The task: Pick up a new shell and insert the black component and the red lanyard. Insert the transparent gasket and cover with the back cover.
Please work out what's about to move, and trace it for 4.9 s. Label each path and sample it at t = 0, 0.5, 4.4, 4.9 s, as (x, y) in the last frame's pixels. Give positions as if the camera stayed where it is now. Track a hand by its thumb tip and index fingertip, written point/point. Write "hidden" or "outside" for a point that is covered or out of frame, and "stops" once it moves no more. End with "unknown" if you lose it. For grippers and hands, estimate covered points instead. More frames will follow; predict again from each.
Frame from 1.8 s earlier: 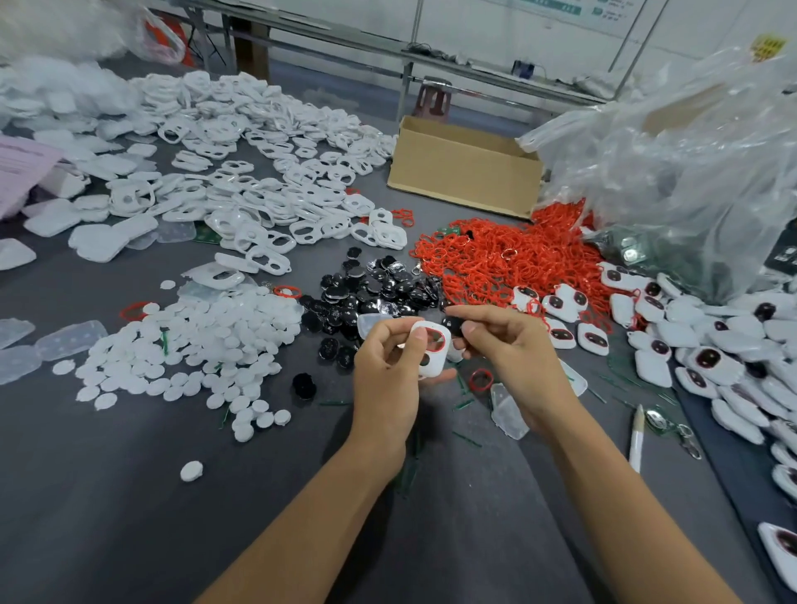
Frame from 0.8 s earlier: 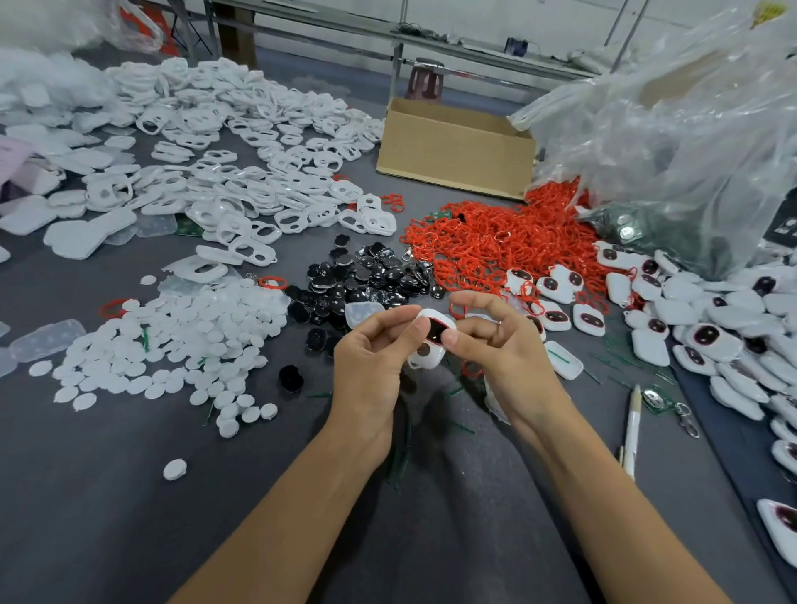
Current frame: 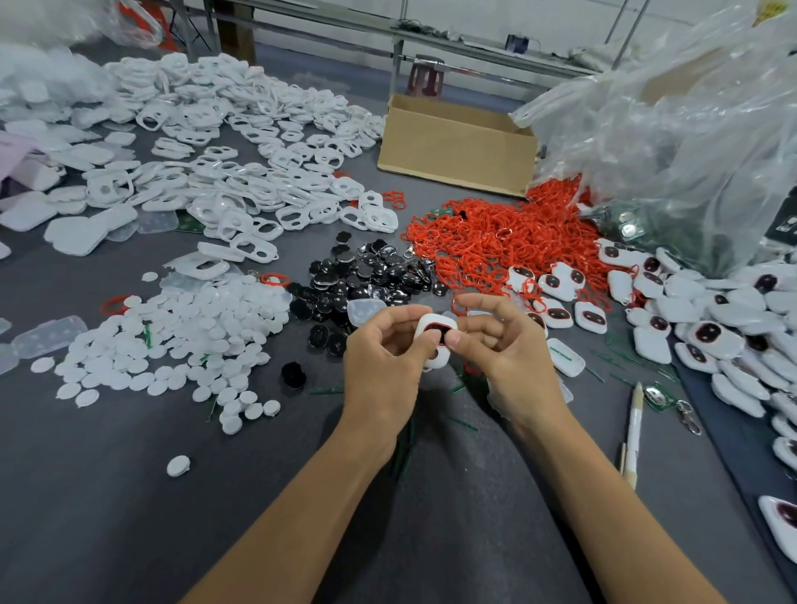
white front shell with oval window: (433, 341) (438, 342) (447, 353) (454, 353)
black oval insert: (437, 330) (444, 332) (440, 348) (444, 353)
right hand: (443, 334)/(454, 299) (447, 333)/(450, 298) (468, 352)/(455, 352) (470, 353)/(472, 347)

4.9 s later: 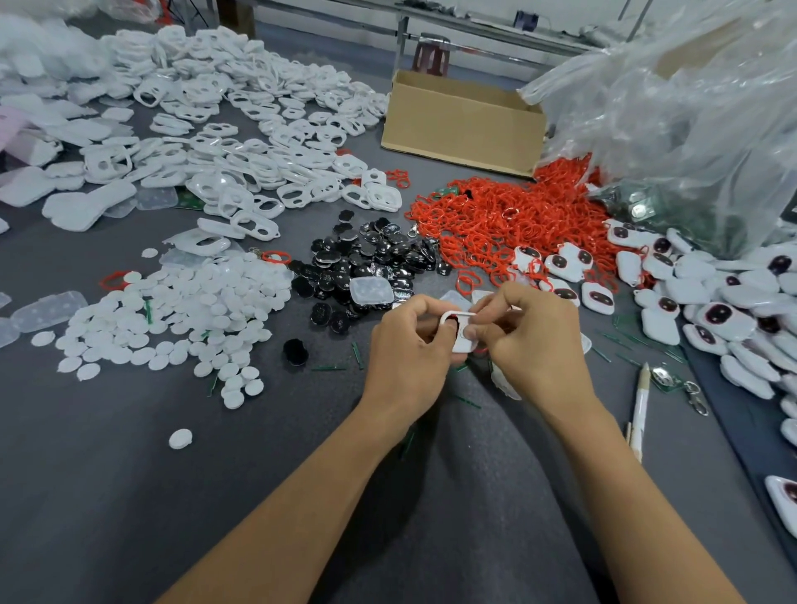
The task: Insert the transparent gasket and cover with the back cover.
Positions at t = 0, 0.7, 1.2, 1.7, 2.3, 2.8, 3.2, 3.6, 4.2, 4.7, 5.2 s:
white front shell with oval window: (458, 331) (460, 343) (462, 346) (450, 333) (453, 328) (459, 324) (443, 315) (443, 316) (441, 316) (450, 322) (459, 326)
black oval insert: (448, 331) (453, 338) (453, 338) (438, 327) (442, 323) (447, 323) (431, 314) (431, 315) (430, 315) (439, 320) (450, 324)
transparent gasket: hidden hidden hidden hidden hidden hidden hidden (501, 297) (514, 295) (487, 305) (458, 324)
right hand: (474, 332)/(477, 325) (470, 347)/(460, 338) (468, 354)/(469, 348) (459, 341)/(449, 318) (470, 335)/(461, 315) (525, 296)/(511, 281) (499, 316)/(499, 316) (530, 274)/(517, 286) (512, 298)/(509, 296) (494, 300)/(493, 281) (464, 318)/(469, 306)

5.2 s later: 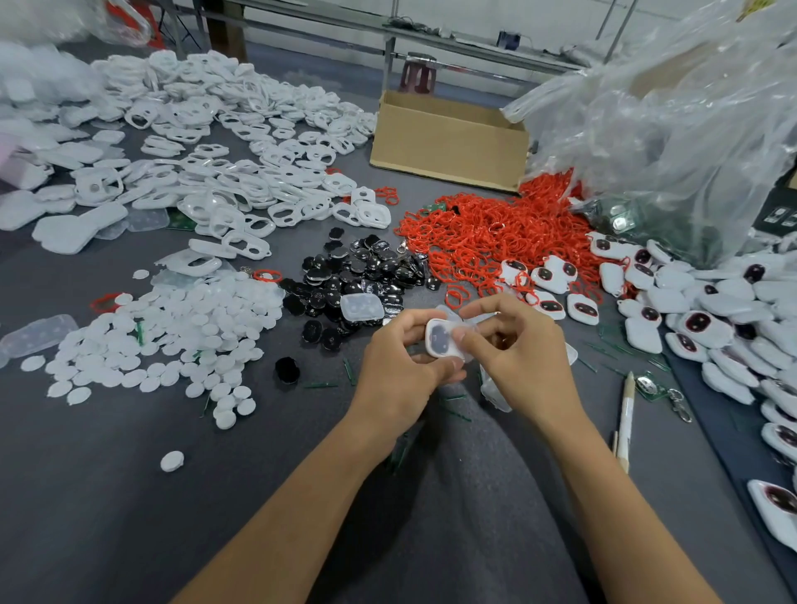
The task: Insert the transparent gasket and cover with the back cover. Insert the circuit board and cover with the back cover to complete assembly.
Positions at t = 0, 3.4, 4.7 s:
green circuit board: (179, 220) (384, 232) (431, 340)
left hand: (461, 366)/(455, 319) (424, 325)/(438, 321) (412, 325)/(438, 322)
right hand: (453, 332)/(457, 321) (396, 239)/(375, 216) (444, 342)/(441, 333)

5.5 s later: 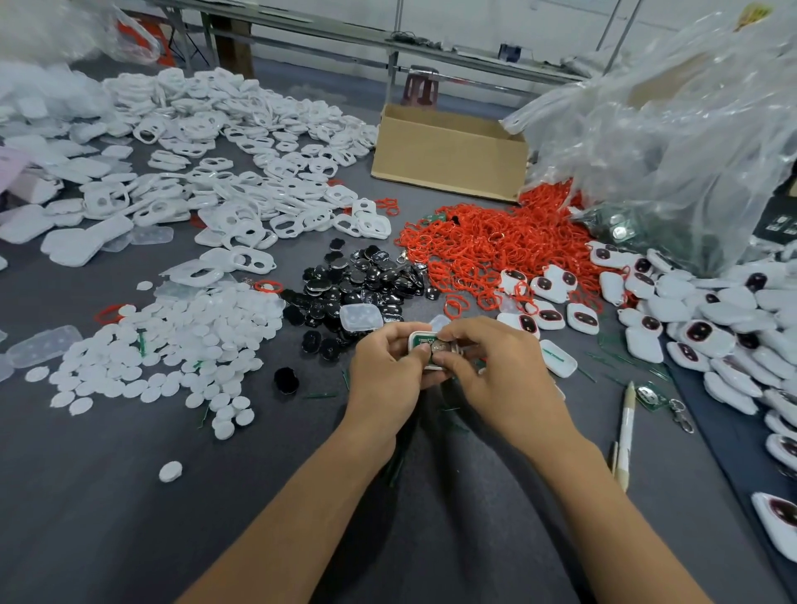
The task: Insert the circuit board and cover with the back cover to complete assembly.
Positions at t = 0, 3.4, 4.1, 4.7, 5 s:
white front shell with oval window: (431, 350) (433, 346) (435, 346) (443, 355) (446, 359)
white back cover: (76, 248) (468, 327) (498, 325) (453, 349) (448, 355)
left hand: (425, 345)/(436, 330) (431, 350)/(442, 338) (426, 343)/(437, 326) (419, 318)/(451, 333) (421, 318)/(456, 331)
right hand: (438, 353)/(437, 341) (474, 313)/(459, 302) (497, 314)/(494, 288) (450, 338)/(448, 319) (441, 341)/(435, 329)

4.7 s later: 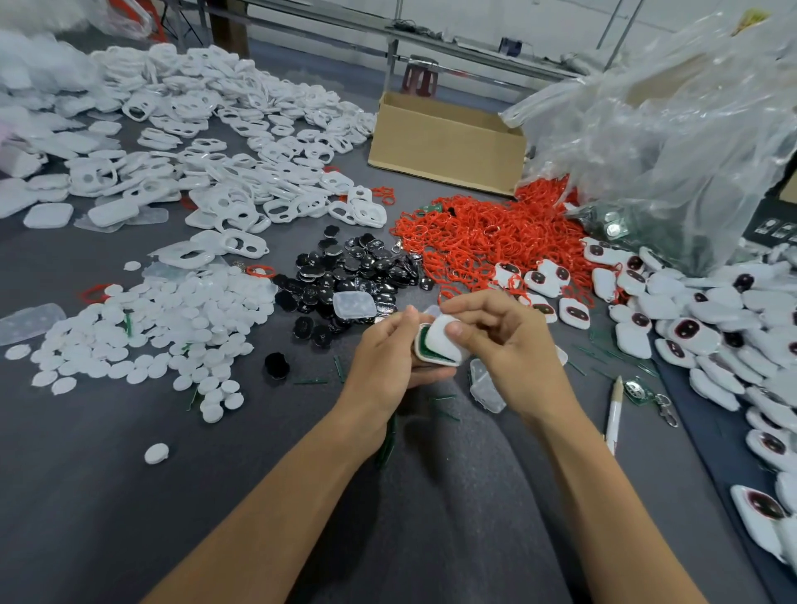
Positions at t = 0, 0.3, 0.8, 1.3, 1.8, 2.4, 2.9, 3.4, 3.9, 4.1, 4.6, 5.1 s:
white front shell with oval window: (436, 345) (439, 349) (438, 346) (446, 335) (445, 343) (449, 341) (448, 336) (455, 318) (440, 319) (441, 324) (451, 332) (460, 324)
black oval insert: hidden hidden hidden hidden hidden hidden hidden hidden (432, 312) (433, 319) (450, 325) (460, 314)
white back cover: (446, 339) (441, 345) (438, 344) (446, 332) (445, 341) (449, 337) (448, 332) (456, 314) hidden hidden hidden hidden
left hand: (413, 307)/(444, 323) (415, 307)/(449, 321) (424, 327)/(444, 325) (435, 317)/(452, 317) (438, 321)/(451, 315) (438, 333)/(455, 340) (437, 332)/(448, 333) (439, 326)/(447, 322) (435, 333)/(433, 300) (447, 340)/(438, 299) (435, 343)/(447, 304) (451, 332)/(458, 295)
right hand: (444, 328)/(442, 308) (435, 331)/(429, 318) (432, 326)/(433, 316) (440, 326)/(447, 316) (448, 319)/(448, 328) (452, 329)/(434, 323) (451, 327)/(431, 314) (454, 326)/(448, 309) (452, 333)/(439, 296) (449, 325)/(444, 293) (448, 348)/(433, 327) (453, 341)/(438, 322)

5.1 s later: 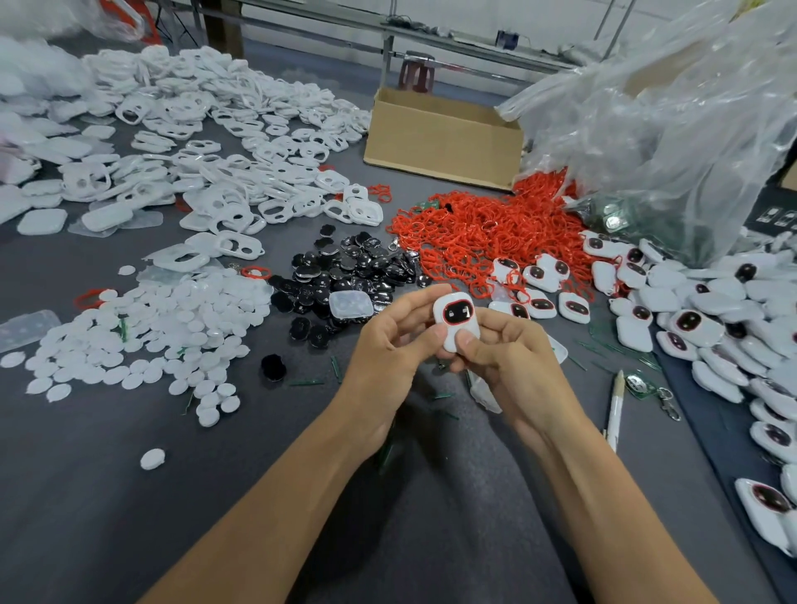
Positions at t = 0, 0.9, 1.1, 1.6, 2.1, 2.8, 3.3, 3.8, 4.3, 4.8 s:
white front shell with oval window: (457, 321) (441, 357) (486, 319) (531, 317) (466, 339) (440, 325) (436, 319) (435, 315) (434, 303) (453, 304)
black oval insert: (457, 311) hidden hidden (491, 310) (447, 344) (439, 315) (435, 314) hidden hidden hidden
white back cover: hidden (445, 351) (495, 317) (548, 318) (479, 334) hidden hidden (441, 311) (433, 298) (450, 300)
left hand: (448, 329)/(455, 292) (371, 325)/(388, 289) (358, 318)/(375, 286) (358, 287)/(385, 291) (375, 290)/(391, 300) (423, 315)/(436, 303) (418, 311)/(431, 298) (360, 284)/(392, 289) (327, 275)/(357, 283) (432, 314)/(450, 301)
right hand: (451, 339)/(435, 320) (429, 339)/(432, 341) (477, 289)/(483, 283) (527, 245)/(525, 286) (451, 308)/(459, 329) (434, 340)/(420, 335) (427, 333)/(417, 319) (414, 326)/(436, 293) (415, 309)/(439, 275) (434, 311)/(436, 290)

